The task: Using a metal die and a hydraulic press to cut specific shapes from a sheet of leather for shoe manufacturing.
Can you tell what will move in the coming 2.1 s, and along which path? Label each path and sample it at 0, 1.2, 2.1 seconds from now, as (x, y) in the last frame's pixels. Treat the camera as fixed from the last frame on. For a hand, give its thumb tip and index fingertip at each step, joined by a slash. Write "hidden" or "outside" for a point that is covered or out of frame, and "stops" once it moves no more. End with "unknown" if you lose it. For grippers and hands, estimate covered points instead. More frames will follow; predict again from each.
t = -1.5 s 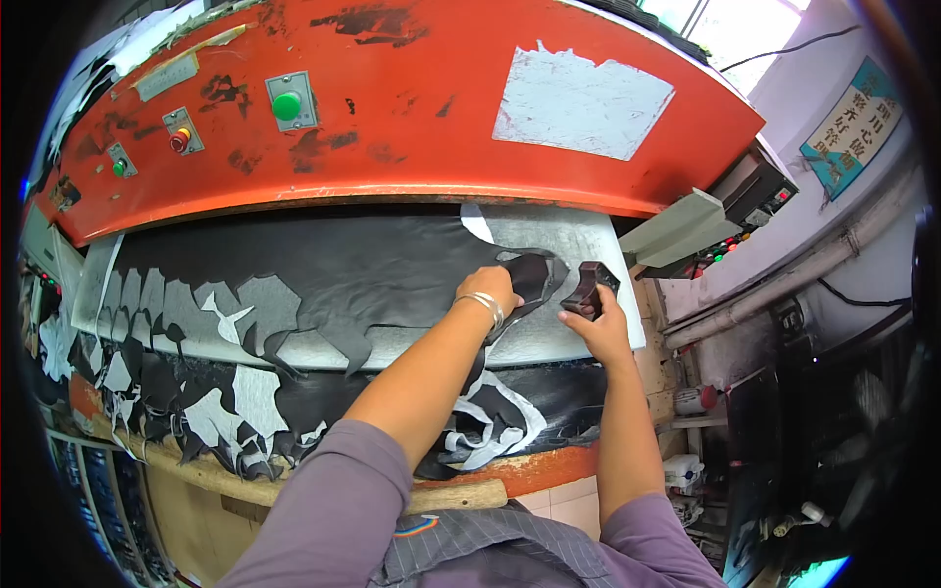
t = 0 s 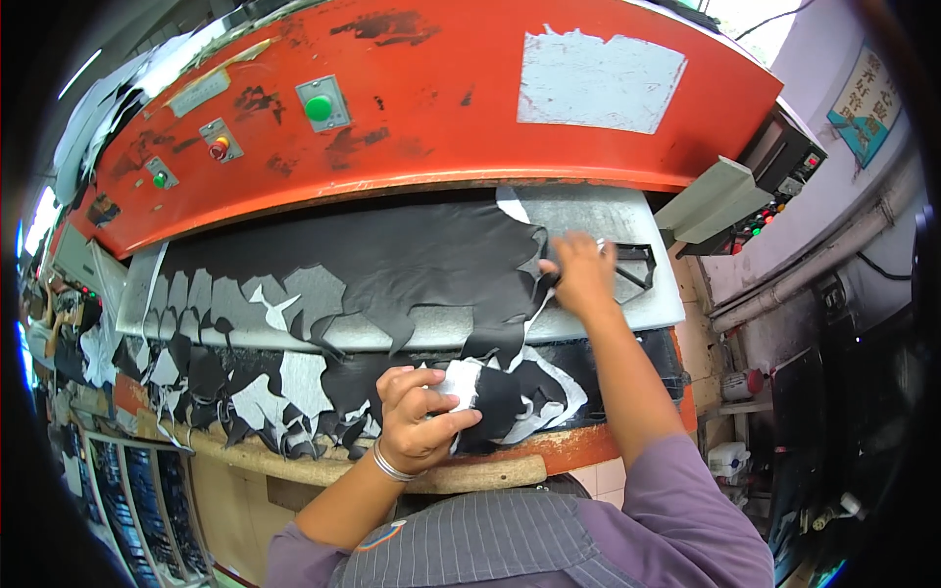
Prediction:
metal cutting die: (615, 270) (498, 265) (494, 261)
left hand: (459, 417)/(478, 415) (462, 336)/(448, 314) (454, 301)/(449, 293)
right hand: (550, 267)/(560, 237) (500, 300)/(501, 267) (529, 251)/(536, 232)

